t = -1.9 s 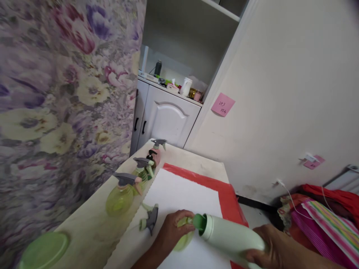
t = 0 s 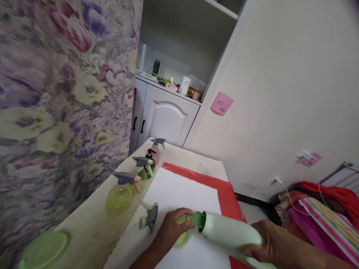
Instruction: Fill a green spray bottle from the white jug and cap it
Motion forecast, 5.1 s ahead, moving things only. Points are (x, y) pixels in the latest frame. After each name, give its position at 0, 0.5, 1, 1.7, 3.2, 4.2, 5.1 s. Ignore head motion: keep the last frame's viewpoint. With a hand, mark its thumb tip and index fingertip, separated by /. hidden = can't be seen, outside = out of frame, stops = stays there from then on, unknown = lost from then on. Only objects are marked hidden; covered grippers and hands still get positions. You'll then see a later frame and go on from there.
white detergent jug with green spout: (234, 238) (233, 237) (233, 238) (233, 238) (201, 185) (198, 184) (198, 184)
grey and green spray trigger head: (150, 217) (150, 217) (150, 217) (150, 217) (150, 217) hidden (159, 209)
left hand: (193, 225)/(194, 217) (192, 225)/(193, 217) (192, 225)/(193, 216) (192, 224)/(193, 216) (187, 230)/(192, 218) (168, 211)/(172, 210) (148, 219)/(155, 210)
right hand: (245, 251)/(259, 253) (245, 250)/(259, 253) (245, 250)/(258, 253) (244, 248)/(258, 252) (215, 183)/(215, 201) unknown

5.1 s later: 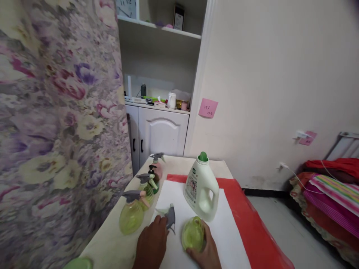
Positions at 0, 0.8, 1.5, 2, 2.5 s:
round green spray bottle: (193, 235) (193, 245) (195, 246) (198, 246) (198, 245)
grey and green spray trigger head: (170, 219) (161, 206) (166, 202) (199, 214) (198, 214)
left hand: (162, 230)/(167, 221) (171, 211)/(167, 199) (177, 209)/(172, 200) (198, 227)/(199, 216) (201, 226)/(200, 217)
right hand: (192, 250)/(200, 221) (192, 263)/(200, 227) (193, 265)/(199, 226) (193, 263)/(199, 226) (192, 262)/(199, 223)

